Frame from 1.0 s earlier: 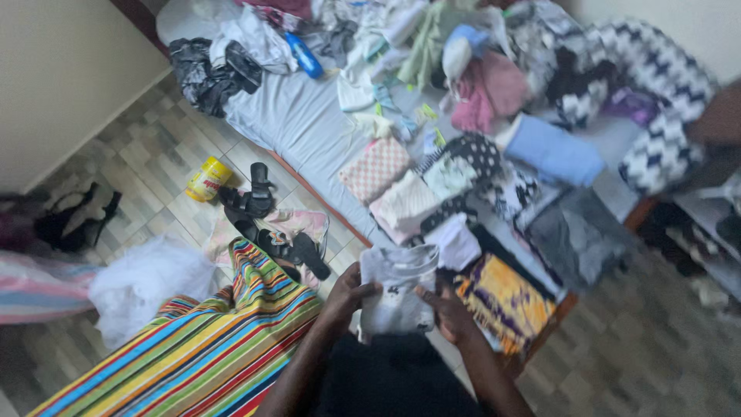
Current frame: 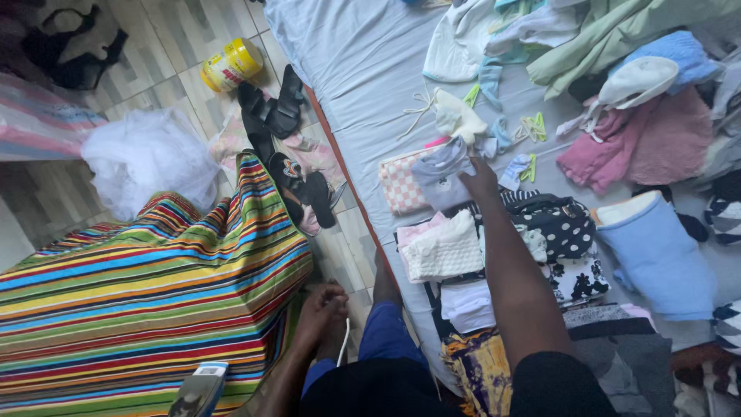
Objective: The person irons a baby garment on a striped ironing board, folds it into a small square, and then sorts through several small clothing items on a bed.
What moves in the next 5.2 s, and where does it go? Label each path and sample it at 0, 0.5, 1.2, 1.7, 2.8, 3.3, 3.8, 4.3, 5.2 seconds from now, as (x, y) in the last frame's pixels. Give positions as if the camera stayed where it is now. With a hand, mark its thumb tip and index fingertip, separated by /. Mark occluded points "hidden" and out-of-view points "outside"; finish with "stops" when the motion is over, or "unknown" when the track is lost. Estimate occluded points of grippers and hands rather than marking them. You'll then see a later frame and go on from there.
folded lavender baby garment: (443, 174) (421, 150) stops
small cream baby garment with ties: (459, 116) (443, 104) (426, 84) stops
light blue baby sock: (491, 83) (491, 83) (491, 83) (483, 68) (512, 218) (461, 287) (388, 246) (261, 300) (219, 366)
small pale blue baby sock: (513, 173) (513, 173) (503, 146) hidden (503, 248) (447, 303) (389, 283) (367, 307) (292, 355)
left hand: (340, 299)/(342, 293) (341, 292)/(343, 286) (343, 291)/(345, 287) (334, 300)/(336, 297) (378, 257)/(377, 258) (464, 128)/(447, 67) (412, 196)/(428, 182) (301, 207)/(340, 174) (293, 234)/(300, 207)
right hand: (455, 172)/(467, 155) (449, 133)/(458, 114) (484, 134)/(494, 128) (484, 104)/(496, 96) (523, 207)/(521, 203) (466, 257)/(463, 253) (394, 238)/(388, 237) (410, 243)/(412, 201) (330, 220)/(330, 210)

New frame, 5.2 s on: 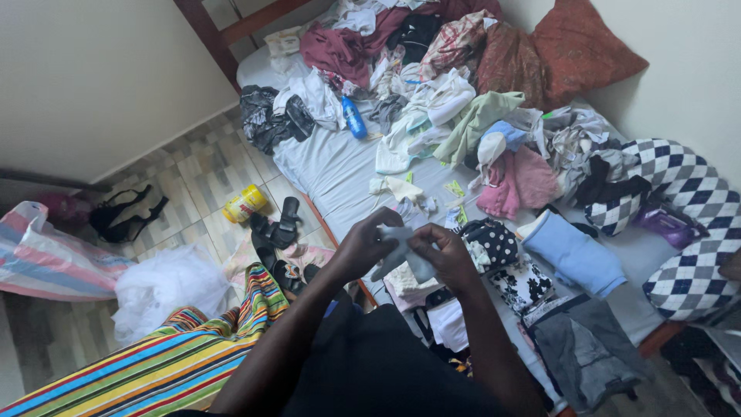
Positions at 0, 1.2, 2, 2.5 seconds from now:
light blue baby sock: (391, 249) (427, 247) (427, 226) (425, 235)
small pale blue baby sock: (419, 261) (450, 237) (444, 229) (432, 246)
left hand: (394, 246)/(397, 228) (416, 242)/(413, 236) (402, 241)/(412, 236) (410, 225)/(409, 225)
right hand: (411, 243)/(409, 242) (447, 255)/(441, 218) (433, 230)/(433, 224) (425, 238)/(419, 235)

